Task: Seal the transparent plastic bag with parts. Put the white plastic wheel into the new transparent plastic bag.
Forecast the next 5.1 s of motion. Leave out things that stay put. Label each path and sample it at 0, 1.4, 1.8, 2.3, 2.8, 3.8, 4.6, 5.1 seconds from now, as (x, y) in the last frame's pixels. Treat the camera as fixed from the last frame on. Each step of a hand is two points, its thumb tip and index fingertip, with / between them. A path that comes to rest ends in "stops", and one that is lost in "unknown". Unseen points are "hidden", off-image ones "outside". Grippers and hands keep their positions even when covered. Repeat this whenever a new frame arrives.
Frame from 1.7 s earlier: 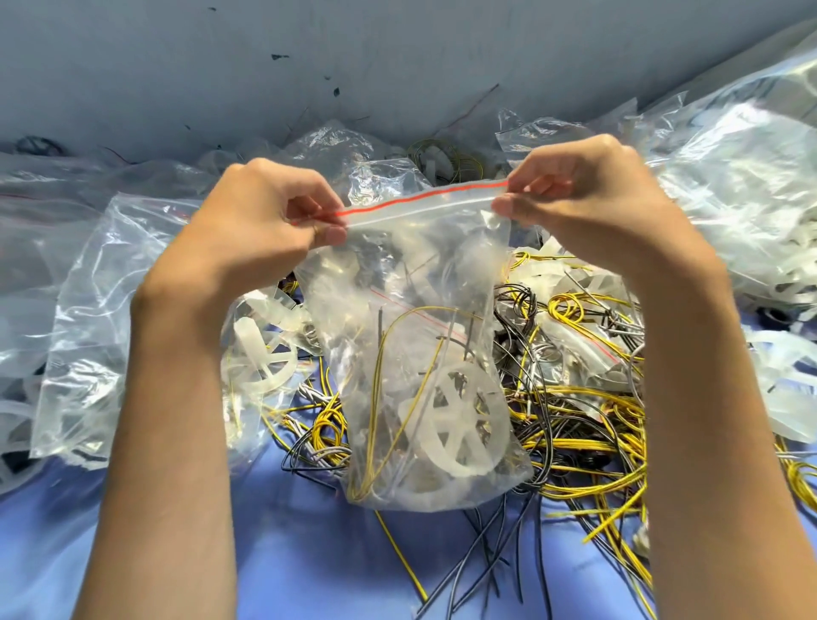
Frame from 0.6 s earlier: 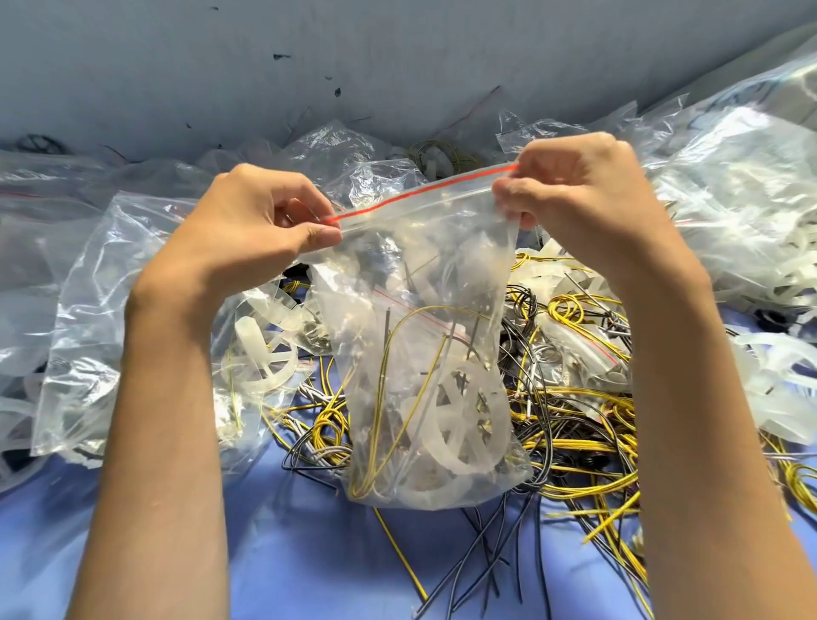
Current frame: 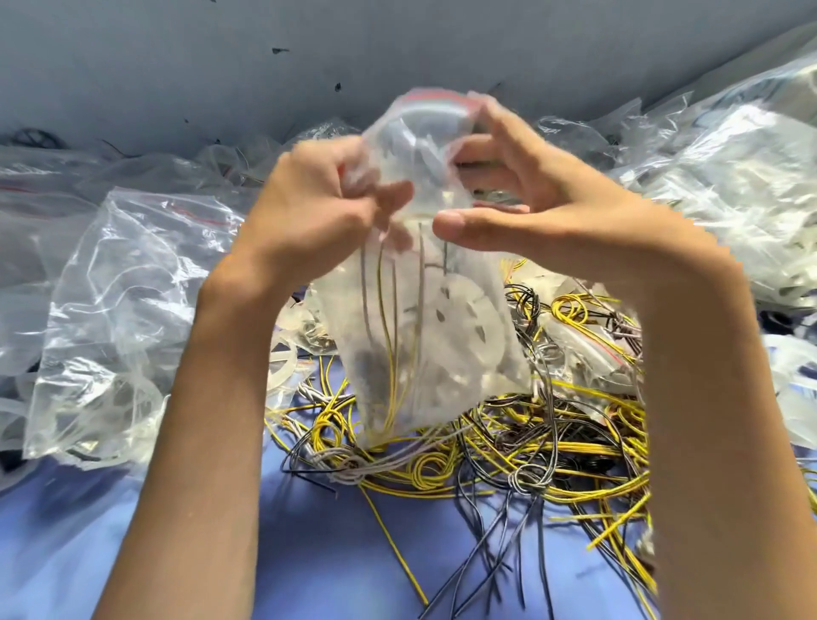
filled clear zip bag of parts: (421, 281) (708, 186) stops
clear zip bag with red strip: (121, 326) (121, 326) (121, 326) (121, 326) (115, 304) (386, 259) (354, 277) (360, 289)
left hand: (413, 198)/(400, 223) (439, 156)/(433, 145) (403, 147)/(402, 143) (263, 232)/(220, 196) (250, 244)/(266, 238) (378, 179)/(399, 170) (313, 212)/(362, 180) (367, 249)/(389, 210)
right hand: (423, 227)/(458, 106) (573, 217)/(615, 168) (578, 213)/(623, 178) (400, 136)/(434, 171) (430, 260)/(428, 242) (465, 216)/(443, 194) (453, 349)/(444, 311) (447, 329)/(432, 312)

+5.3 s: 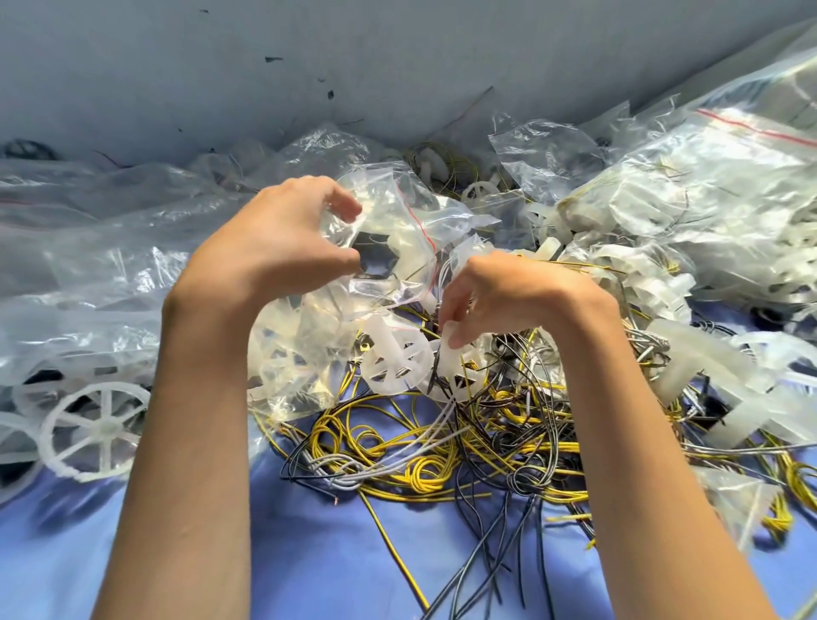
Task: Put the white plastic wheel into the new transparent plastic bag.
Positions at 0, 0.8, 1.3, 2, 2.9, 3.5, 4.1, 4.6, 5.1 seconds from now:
clear zip bag with red strip: (345, 294) (336, 296) (354, 299) (361, 301) (364, 297) (373, 294) (365, 294) (367, 272) (317, 256)
white plastic spoked wheel: (456, 359) (463, 209) (493, 185) (486, 142) (424, 153) (432, 254) (403, 254) (351, 296) (294, 341)
knotted black wire: hidden (513, 321) (537, 309) (489, 320) (490, 352) (490, 352) hidden hidden hidden
left hand: (353, 250)/(368, 206) (350, 246)/(367, 198) (382, 230)/(395, 199) (408, 224)/(413, 203) (383, 221)/(412, 188) (417, 211)/(441, 166) (381, 206)/(406, 136) (348, 161)/(390, 102) (249, 145)/(275, 89)
right hand: (445, 343)/(434, 328) (497, 145)/(499, 162) (531, 120)/(539, 122) (558, 149)/(566, 114) (478, 157)/(483, 128) (431, 220)/(419, 210) (404, 207)/(379, 173) (383, 235)/(378, 211) (426, 175)/(389, 184)

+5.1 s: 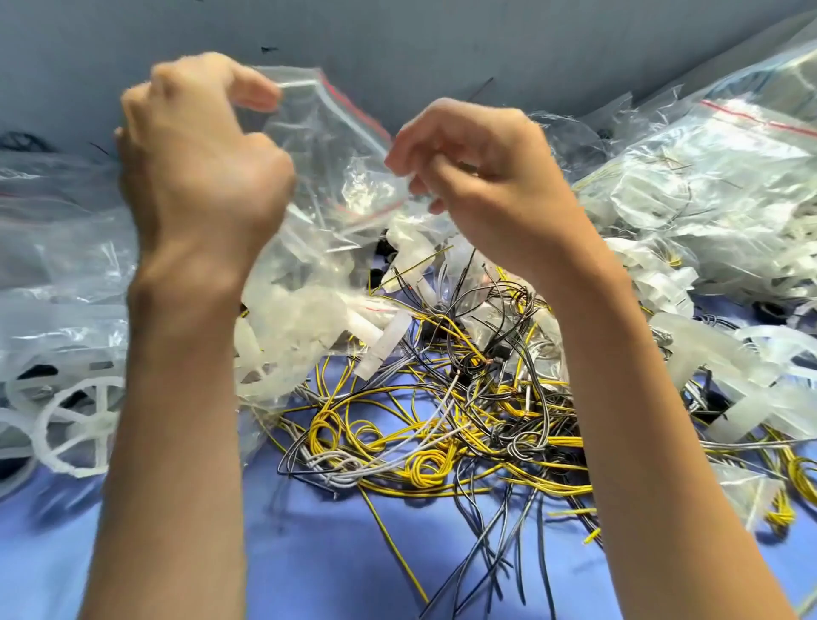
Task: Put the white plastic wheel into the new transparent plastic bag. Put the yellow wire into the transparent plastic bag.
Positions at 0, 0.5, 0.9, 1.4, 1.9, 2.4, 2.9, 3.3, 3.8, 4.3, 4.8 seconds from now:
clear zip bag with red strip: (313, 243) (334, 265) (332, 270) (334, 282) (357, 287) (364, 277) (359, 260) (392, 306) (390, 300) (311, 303) (345, 312)
white plastic spoked wheel: (291, 335) (295, 341) (298, 344) (299, 343) (324, 352) (326, 352) (320, 349) (321, 351) (333, 353) (226, 355) (290, 377)
white plastic spoked wheel: (379, 341) (377, 348) (401, 342) (466, 190) (458, 161) (439, 212) (359, 324) (365, 334) (371, 337) (276, 336) (328, 381)
left hand: (244, 133)/(270, 76) (305, 190)/(346, 149) (309, 197)/(342, 159) (351, 211)/(370, 167) (405, 185)/(435, 174) (378, 174)/(418, 149) (353, 143)/(378, 116) (469, 256)/(489, 147) (366, 295)/(362, 300) (288, 220)/(261, 225) (357, 223)/(393, 175)
right hand: (426, 166)/(388, 174) (364, 350)/(359, 336) (378, 348)/(363, 332) (453, 141)/(433, 104) (480, 66)/(419, 113) (399, 176)/(397, 161) (398, 192)/(380, 161) (432, 244)/(424, 267) (408, 291)/(416, 236) (383, 293)/(379, 241) (385, 282)/(381, 259)

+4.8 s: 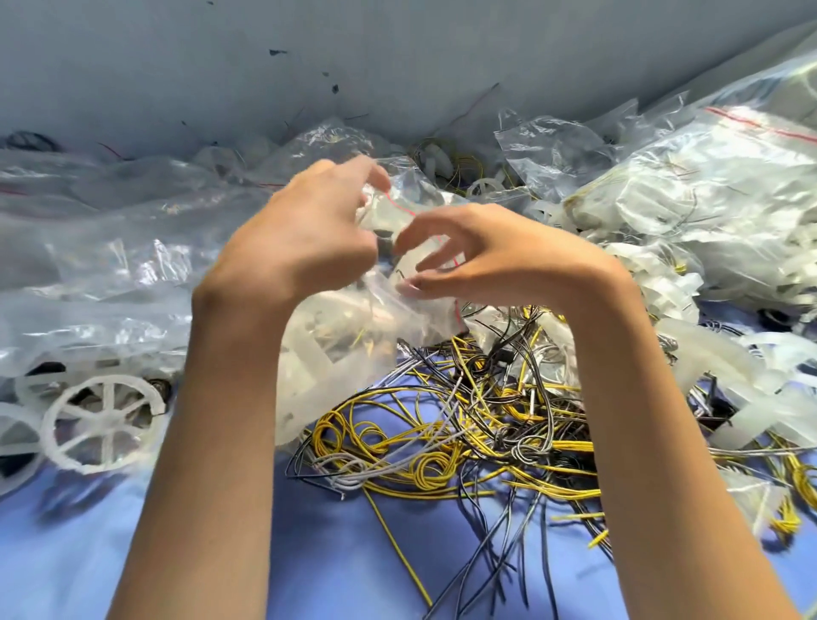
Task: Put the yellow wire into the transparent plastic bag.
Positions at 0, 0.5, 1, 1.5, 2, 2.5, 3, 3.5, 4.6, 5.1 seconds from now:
clear zip bag with red strip: (351, 313) (334, 317) (320, 305) (318, 327) (377, 337) (374, 353) (381, 353) (384, 352) (391, 353) (385, 348)
white plastic spoked wheel: (296, 377) (270, 381) (256, 378) (258, 383) hidden hidden hidden hidden hidden hidden
white plastic spoked wheel: (334, 381) (315, 384) (310, 379) (318, 384) (341, 403) (350, 409) (345, 410) stops
knotted yellow wire: hidden (443, 324) (434, 314) (452, 239) (469, 217) (468, 222) (446, 216) (426, 239) (456, 199) (465, 201)
left hand: (364, 225)/(401, 178) (280, 216)/(328, 187) (268, 211)/(302, 174) (274, 226)/(333, 244) (398, 256)/(399, 223) (444, 254)/(434, 260) (423, 207)/(409, 229) (447, 190)/(418, 248) (435, 141)/(429, 202) (430, 159)/(424, 222)
right hand: (392, 284)/(387, 260) (441, 275)/(460, 301) (453, 287)/(438, 300) (543, 175)/(500, 158) (572, 150)/(533, 121) (560, 142)/(528, 131) (483, 153)/(484, 144) (411, 285)/(410, 184) (442, 230)/(424, 156) (468, 230)/(452, 200)

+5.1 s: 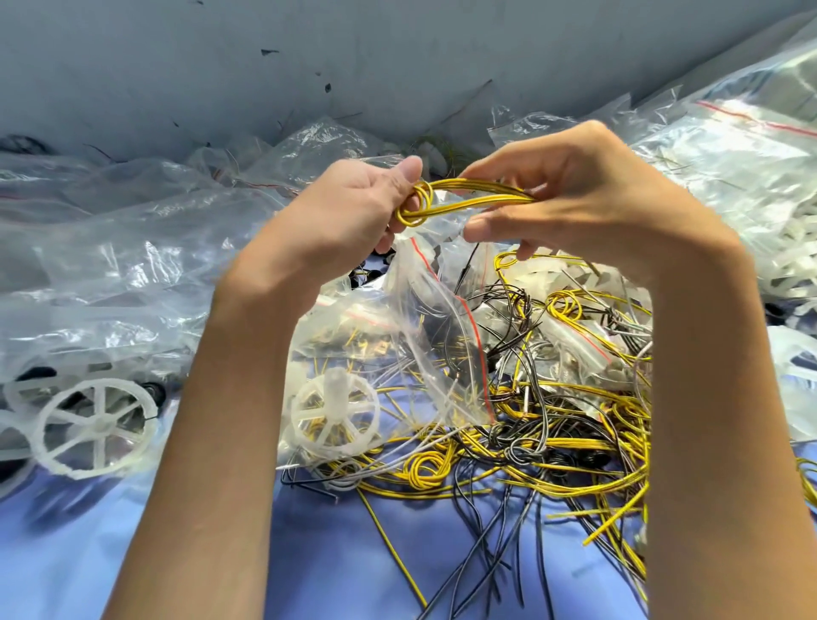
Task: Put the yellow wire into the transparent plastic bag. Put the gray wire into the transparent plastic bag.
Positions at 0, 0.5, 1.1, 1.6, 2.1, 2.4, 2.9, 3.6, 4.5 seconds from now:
clear zip bag with red strip: (377, 348) (378, 351) (376, 339) (346, 318) (341, 316) (341, 318) (317, 312) (298, 313) (350, 333)
white plastic spoked wheel: (334, 413) (335, 414) (335, 406) (328, 393) (326, 401) (326, 403) (312, 392) (302, 393) (333, 406)
knotted yellow wire: (453, 198) (452, 213) (439, 294) (302, 304) (312, 330) (314, 334) (304, 312) (305, 316) (322, 321)
looped gray wire: (355, 468) (355, 468) (355, 468) (355, 468) (355, 468) (355, 468) (355, 468) (351, 460) (437, 237)
left hand: (419, 156)/(413, 220) (421, 190)/(399, 247) (405, 237)/(403, 266) (392, 182)/(384, 210) (385, 183)/(379, 208) (376, 175)/(371, 202) (292, 195)/(274, 201) (291, 194)/(277, 201) (401, 235)/(430, 213)
right hand: (455, 227)/(440, 198) (476, 197)/(458, 207) (440, 283)/(487, 312) (343, 283)/(334, 300) (398, 320)/(390, 323) (367, 318)/(368, 324) (453, 237)/(448, 252) (369, 457)/(367, 433) (443, 180)/(462, 210)

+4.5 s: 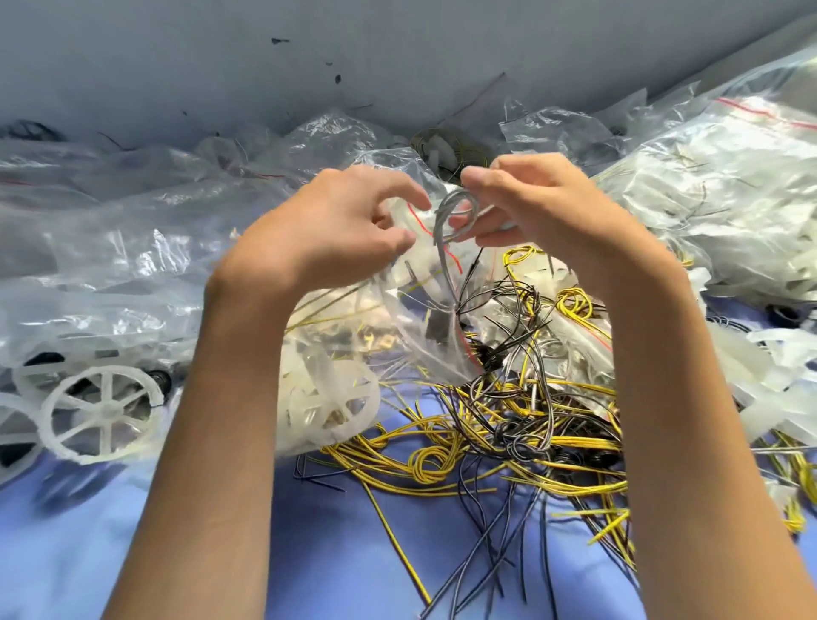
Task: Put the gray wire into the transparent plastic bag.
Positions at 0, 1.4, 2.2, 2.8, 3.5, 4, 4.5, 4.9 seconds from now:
clear zip bag with red strip: (357, 326) (353, 321) (352, 321) (344, 310) (338, 312) (344, 315) (354, 324) (350, 319)
knotted yellow wire: (329, 313) (327, 341) (333, 343) (328, 339) (331, 333) (335, 336) (342, 343) (341, 344)
looped gray wire: (449, 230) (332, 319) (327, 318) (311, 316) (297, 298) (301, 301) (312, 305) (308, 312)
small black plastic ring: hidden hidden hidden (476, 359) (474, 362) (494, 344) (455, 231) (344, 311)
left hand: (411, 228)/(441, 206) (394, 181)/(417, 174) (383, 178)/(408, 172) (356, 174)/(386, 168) (345, 168)/(361, 161) (354, 173)/(370, 166) (378, 175)/(386, 179) (373, 196)/(406, 175)
right hand: (456, 172)/(474, 203) (398, 286)/(388, 324) (426, 277)/(439, 320) (405, 279)/(393, 310) (456, 354)/(464, 341) (491, 335)/(476, 333) (433, 209)/(434, 209) (398, 274)/(372, 280)

